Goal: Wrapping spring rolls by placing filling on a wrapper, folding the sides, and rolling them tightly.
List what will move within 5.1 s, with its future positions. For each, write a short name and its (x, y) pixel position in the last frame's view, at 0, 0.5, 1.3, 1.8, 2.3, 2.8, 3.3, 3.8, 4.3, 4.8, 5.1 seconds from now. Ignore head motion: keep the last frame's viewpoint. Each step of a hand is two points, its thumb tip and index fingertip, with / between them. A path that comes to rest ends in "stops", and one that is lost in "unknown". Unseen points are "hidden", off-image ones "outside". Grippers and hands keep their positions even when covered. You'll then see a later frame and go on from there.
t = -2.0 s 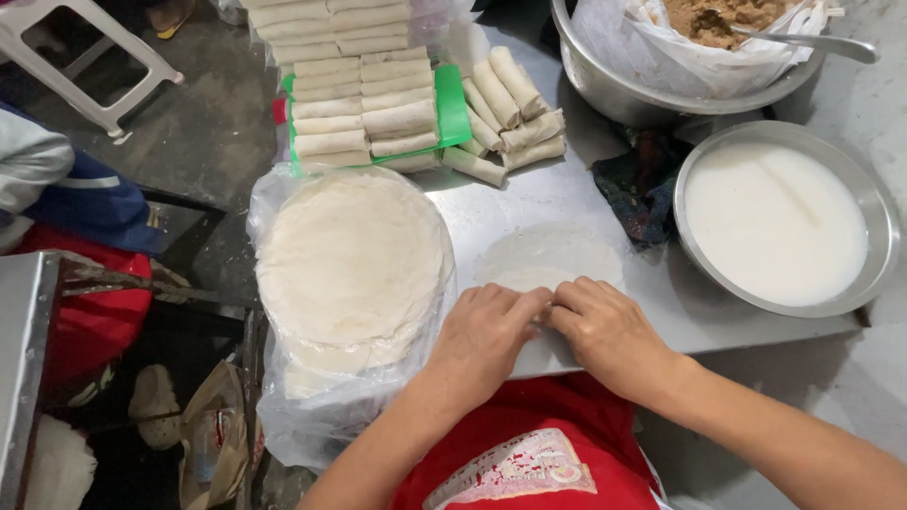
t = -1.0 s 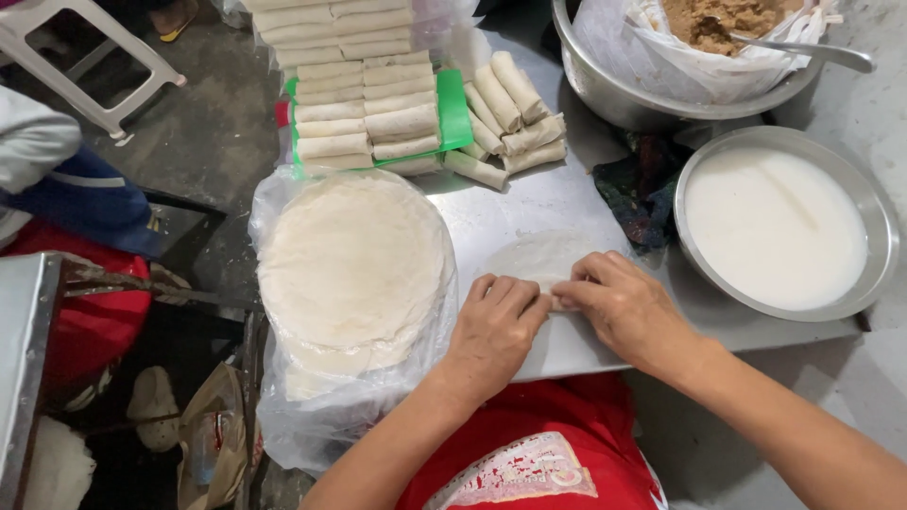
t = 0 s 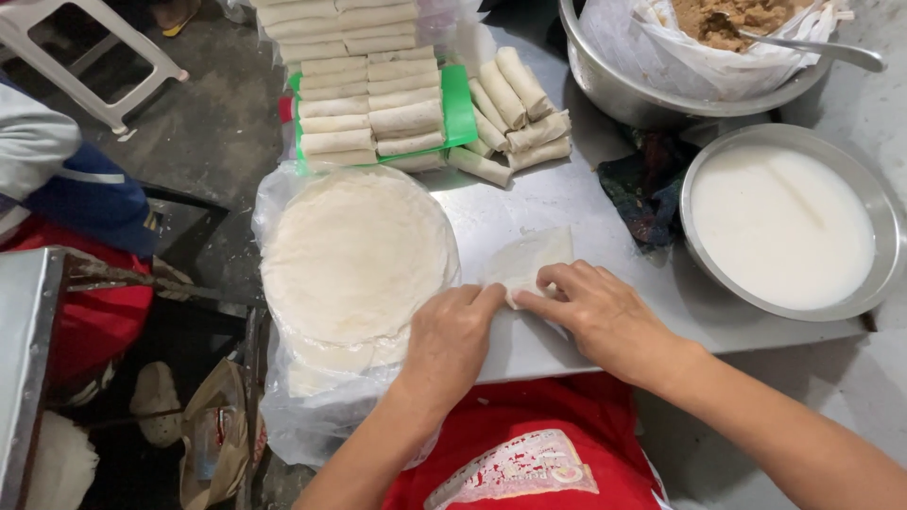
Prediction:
freshly wrapped spring roll: (533, 275) (545, 273) (544, 276) (545, 280) (544, 275) (546, 278) (544, 274) (542, 270) (542, 265) (543, 251) (543, 242)
left hand: (481, 302)/(500, 300) (546, 305)/(544, 302) (541, 321)/(551, 301) (533, 325)/(550, 306) (535, 328)/(554, 303) (543, 316)/(547, 281) (537, 293)/(526, 295) (528, 273)/(523, 279) (522, 268)/(514, 273) (505, 265)/(514, 258) (508, 252)/(516, 246)
right hand: (552, 303)/(526, 301) (603, 293)/(575, 301) (614, 243)/(559, 230) (583, 259)/(510, 260) (588, 243)/(529, 243) (568, 245)/(561, 250) (551, 295)/(549, 286) (550, 281)/(553, 277) (548, 260)/(548, 264) (559, 252)/(555, 251) (560, 243)/(553, 242)

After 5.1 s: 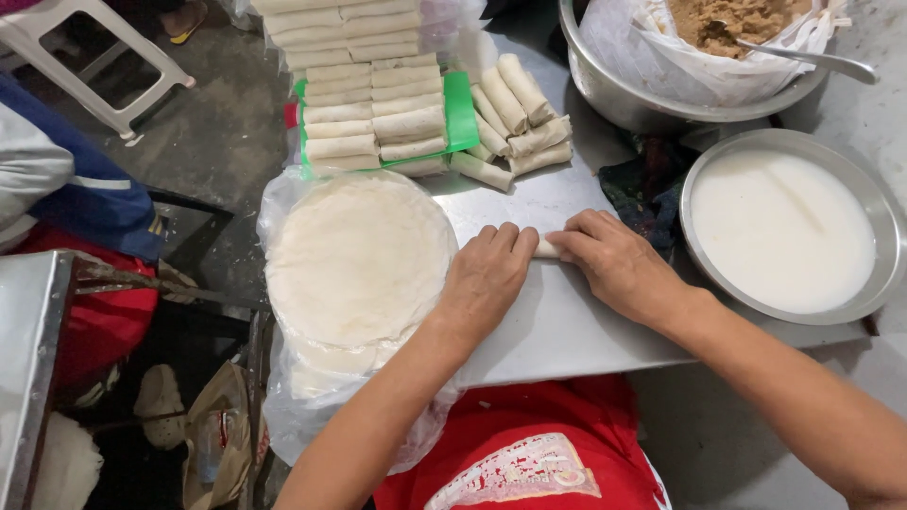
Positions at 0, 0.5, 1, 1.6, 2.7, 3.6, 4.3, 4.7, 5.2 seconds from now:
freshly wrapped spring roll: (544, 246) (543, 234) (533, 231) (422, 147) (413, 138) (404, 142) stops
stack of round wrappers in plastic: (360, 271) (360, 271) (360, 271) (360, 271) (360, 271) (357, 276) (385, 448) (363, 453) (363, 453)
left hand: (510, 256)/(517, 250) (520, 240)/(519, 223) (509, 209)/(522, 213) (384, 150)/(391, 141) (394, 152)/(388, 146) (319, 248)/(295, 244) (353, 447)/(343, 423) (254, 355)/(249, 340) (303, 146)/(300, 147)
right hand: (561, 247)/(554, 247) (557, 245)/(551, 221) (547, 245)/(540, 225) (458, 146)/(466, 135) (456, 131)/(438, 130) (477, 230)/(462, 225) (482, 229)/(464, 221) (482, 151)/(461, 143) (455, 144)/(465, 162)

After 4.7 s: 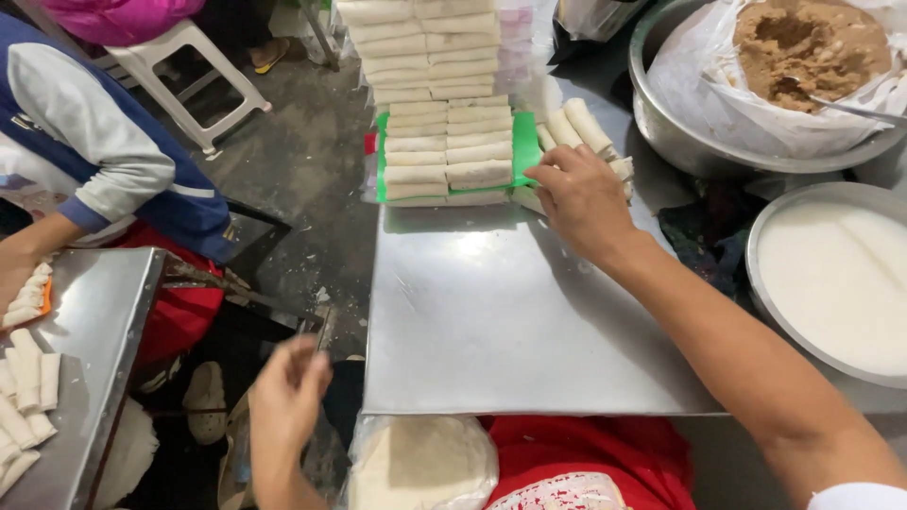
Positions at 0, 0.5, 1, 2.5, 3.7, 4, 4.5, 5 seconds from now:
freshly wrapped spring roll: (478, 173) (478, 173) (491, 284) (613, 444) (584, 343) (585, 338) stops
green tray of spring rolls: (452, 149) (451, 148) (460, 249) (540, 319) stops
spring roll: hidden hidden hidden (525, 425) (580, 394) (590, 362) (595, 361) (608, 362)
spring roll: (479, 102) (479, 102) (491, 198) (570, 264) stops
left hand: (321, 358)/(316, 344) (380, 170)/(377, 171) (375, 276)/(380, 279) (537, 434)/(533, 383) (570, 408)/(571, 400) (580, 358)/(571, 366) (589, 371)/(566, 365) (571, 354)/(563, 357)
right hand: (549, 185)/(529, 176) (522, 177)/(530, 194) (544, 278)/(545, 296) (630, 456)/(617, 432) (611, 359)/(611, 336) (610, 347)/(609, 330) (619, 370)/(611, 353) (634, 390)/(625, 355)

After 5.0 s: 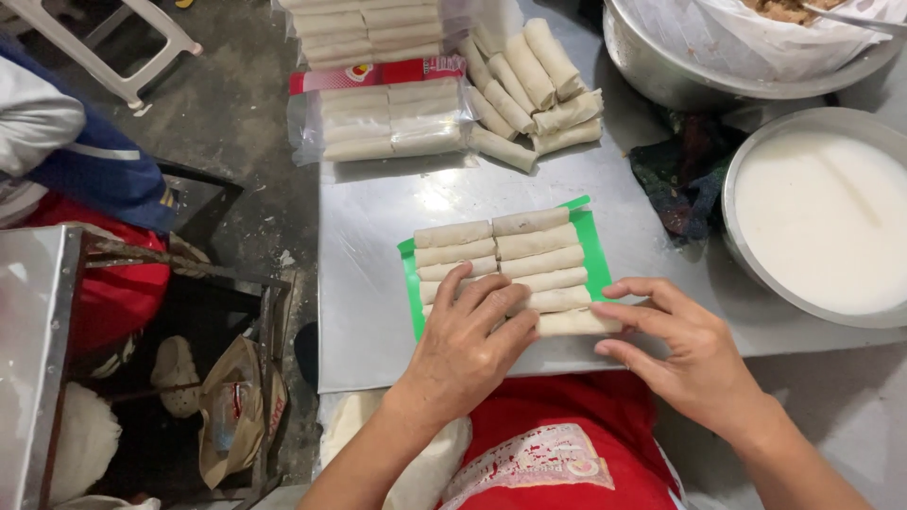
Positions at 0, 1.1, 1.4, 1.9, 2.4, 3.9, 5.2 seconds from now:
spring roll: (574, 323) (542, 309) (524, 323) stops
spring roll: (531, 221) (531, 221) (531, 221) (531, 221) (506, 181) (520, 224) hidden
left hand: (535, 317)/(526, 321) (537, 319)/(525, 287) (541, 330)/(529, 287) (539, 321)/(529, 280) (547, 331)/(534, 263) (548, 330)/(532, 263) (505, 352)/(474, 230)
right hand: (603, 348)/(592, 312) (573, 308)/(569, 290) (578, 227)/(553, 214) (531, 230)/(524, 228) (540, 191)/(528, 181) (542, 217)/(531, 215) (503, 347)/(497, 224)

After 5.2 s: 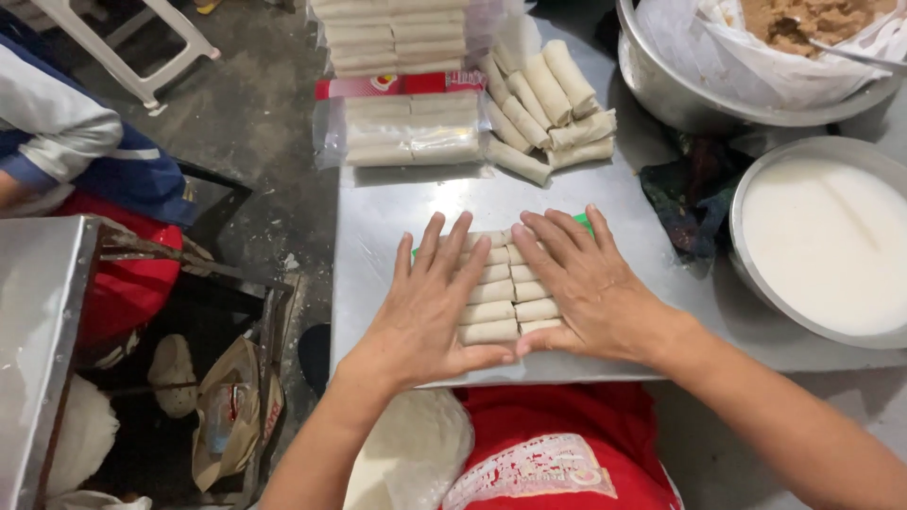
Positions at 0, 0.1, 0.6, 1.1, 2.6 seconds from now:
left hand: (517, 359)/(491, 238) (508, 351)/(490, 244) (518, 364)/(495, 247) (495, 367)/(489, 256) (447, 106)/(398, 91)
right hand: (515, 354)/(513, 234) (516, 360)/(510, 236) (506, 355)/(504, 241) (503, 361)/(503, 240) (522, 344)/(485, 237)

